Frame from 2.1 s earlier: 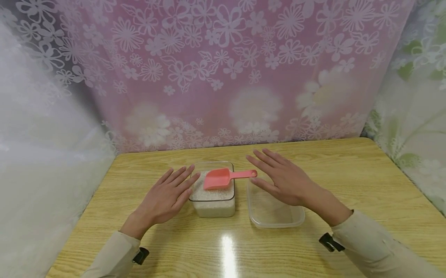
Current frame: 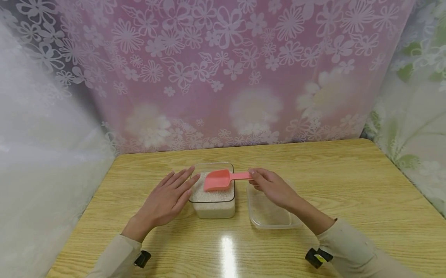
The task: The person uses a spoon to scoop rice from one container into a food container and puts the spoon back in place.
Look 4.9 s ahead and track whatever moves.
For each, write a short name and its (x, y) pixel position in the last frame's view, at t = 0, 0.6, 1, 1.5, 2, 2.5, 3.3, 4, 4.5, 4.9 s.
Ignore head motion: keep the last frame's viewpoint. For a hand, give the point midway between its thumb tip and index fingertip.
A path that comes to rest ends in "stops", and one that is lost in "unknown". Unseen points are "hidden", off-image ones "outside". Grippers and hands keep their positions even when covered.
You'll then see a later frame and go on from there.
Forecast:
pink plastic scoop: (226, 179) (225, 179) (227, 177) (227, 175) (226, 173) (226, 170) (230, 161) (228, 165) (225, 171) (225, 176)
right hand: (254, 171) (252, 176) (253, 172) (254, 165) (254, 161) (251, 155) (250, 142) (247, 145) (244, 152) (245, 157)

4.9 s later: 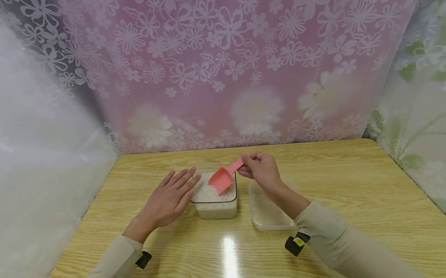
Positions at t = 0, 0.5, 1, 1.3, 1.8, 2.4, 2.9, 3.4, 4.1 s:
pink plastic scoop: (226, 176) (226, 177) (227, 178) (228, 178) (228, 176) (231, 171) (245, 165) (265, 167) (280, 184)
right hand: (246, 157) (248, 161) (249, 161) (250, 161) (252, 161) (256, 157) (270, 153) (290, 155) (304, 172)

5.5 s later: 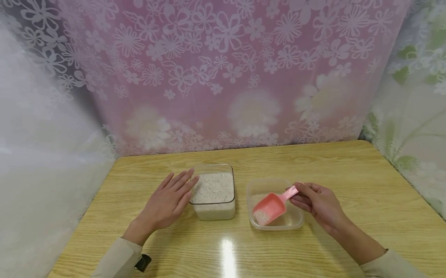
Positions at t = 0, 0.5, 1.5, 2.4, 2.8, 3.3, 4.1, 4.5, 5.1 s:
pink plastic scoop: (276, 204) (276, 206) (280, 199) (259, 165) (241, 168) (230, 172) (226, 178) stops
right hand: (298, 185) (297, 185) (303, 183) (290, 152) (268, 151) (248, 157) (242, 163) (245, 163) (248, 163)

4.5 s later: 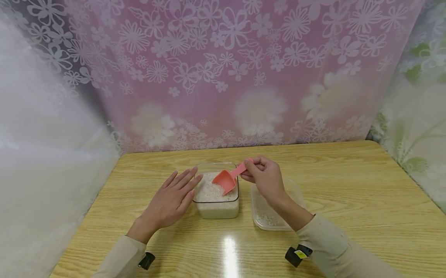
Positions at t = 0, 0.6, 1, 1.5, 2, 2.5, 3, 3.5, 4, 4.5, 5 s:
pink plastic scoop: (230, 178) (231, 179) (231, 178) (232, 178) (231, 173) (239, 169) (253, 166) (276, 172) (287, 186) (284, 193) (283, 195)
right hand: (250, 162) (253, 162) (254, 162) (256, 163) (259, 162) (266, 159) (280, 156) (303, 163) (314, 176) (311, 182) (309, 182)

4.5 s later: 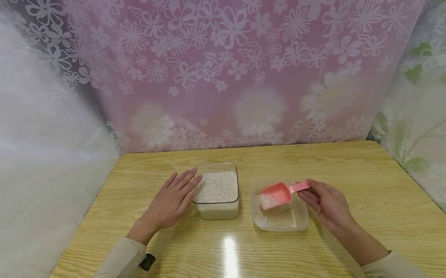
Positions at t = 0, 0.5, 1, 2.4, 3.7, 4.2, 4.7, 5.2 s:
pink plastic scoop: (283, 193) (282, 195) (283, 194) (290, 185) (239, 170) (231, 174) (228, 179) (228, 182)
right hand: (310, 182) (309, 182) (308, 181) (318, 171) (266, 155) (251, 160) (247, 166) (251, 166)

